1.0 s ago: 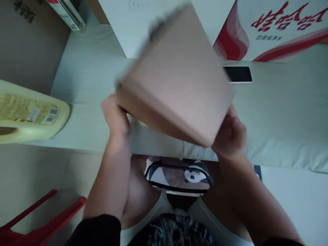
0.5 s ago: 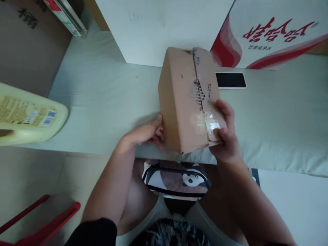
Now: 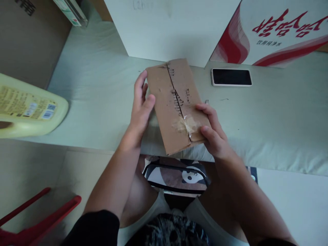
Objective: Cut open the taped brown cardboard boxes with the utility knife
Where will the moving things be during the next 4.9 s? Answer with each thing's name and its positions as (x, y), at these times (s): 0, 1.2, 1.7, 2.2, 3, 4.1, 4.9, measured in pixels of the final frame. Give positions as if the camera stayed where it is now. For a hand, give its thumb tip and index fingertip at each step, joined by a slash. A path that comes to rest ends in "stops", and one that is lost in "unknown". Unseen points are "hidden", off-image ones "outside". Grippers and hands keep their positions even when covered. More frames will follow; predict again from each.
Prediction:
white utility knife: hidden (289, 112) hidden hidden (219, 158) (223, 155) (218, 160)
left hand: (148, 105)/(144, 73) (155, 101)/(153, 76) (155, 101)/(152, 76) (156, 100)/(153, 75) (157, 98)/(153, 74) (155, 104)/(149, 76) (153, 103)/(150, 76)
right hand: (202, 128)/(193, 108) (285, 136)/(275, 122) unknown

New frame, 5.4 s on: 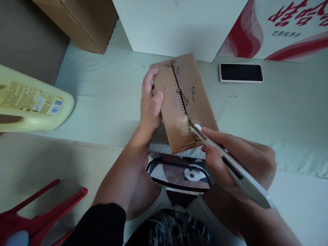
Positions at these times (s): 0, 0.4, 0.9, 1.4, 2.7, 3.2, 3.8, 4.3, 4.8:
small brown cardboard box with taped seam: (184, 102) (185, 102) (185, 102) (185, 103) (182, 102) (183, 98) (186, 87) (177, 78) (159, 67)
white utility knife: (231, 164) (253, 181) (254, 187) (286, 132) hidden hidden hidden (203, 105) (203, 105)
right hand: (208, 147)/(202, 134) (220, 154)/(211, 137) (218, 157)/(207, 145) (291, 123)/(276, 102) (207, 151)/(209, 106) (203, 135)/(211, 108) (208, 123)/(212, 109) (197, 126)/(201, 111) (195, 126)/(194, 118)

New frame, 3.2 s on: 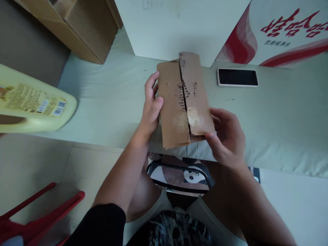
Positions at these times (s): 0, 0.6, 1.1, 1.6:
small brown cardboard box with taped seam: (184, 101) (188, 91) (179, 82) (162, 72)
right hand: (203, 136)/(211, 110) (209, 124)/(212, 112) (197, 128)/(201, 114) (196, 127)/(195, 120)

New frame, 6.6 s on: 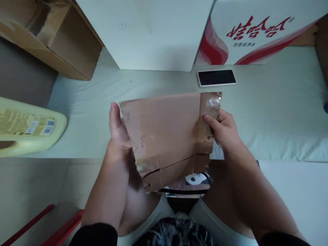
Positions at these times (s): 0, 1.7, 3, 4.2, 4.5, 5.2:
small brown cardboard box with notched flaps: (41, 24) (41, 24) outside (111, 116) (115, 116) (148, 111)
left hand: (118, 102)/(147, 111) (154, 99)/(159, 109) (31, 108)/(66, 114) (76, 104)/(93, 98) (53, 105)/(93, 104) (104, 97)/(113, 99)

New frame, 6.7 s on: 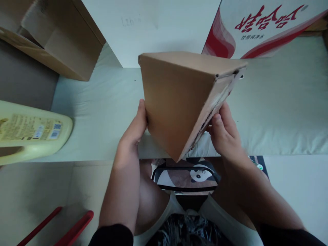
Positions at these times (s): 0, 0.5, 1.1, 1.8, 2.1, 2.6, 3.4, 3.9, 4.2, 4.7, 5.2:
white utility knife: (192, 112) (192, 112) (192, 112) (192, 112) (192, 112) (192, 112) (214, 108) (210, 120) (206, 132) (203, 133) (199, 128)
small brown cardboard box with notched flaps: (184, 103) (181, 103) (182, 90) (177, 108) (166, 120) (166, 122) (179, 135) (190, 130) stops
left hand: (140, 99)/(154, 103) (139, 101)/(153, 112) (148, 100)/(156, 108) (159, 109)/(158, 114) (131, 99)/(131, 83) (147, 108)/(137, 85) (151, 109)/(146, 106) (160, 112)/(164, 103) (163, 113)/(172, 104) stops

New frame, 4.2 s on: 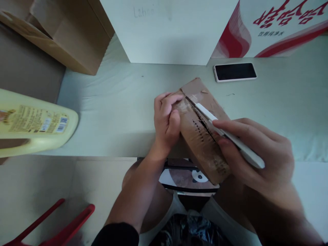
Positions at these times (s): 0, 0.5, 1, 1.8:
white utility knife: (225, 133) (222, 133) (215, 128) (217, 132)
right hand: (220, 142)/(210, 128) (216, 141)/(207, 130) (213, 136)/(202, 123) (215, 139)/(205, 129)

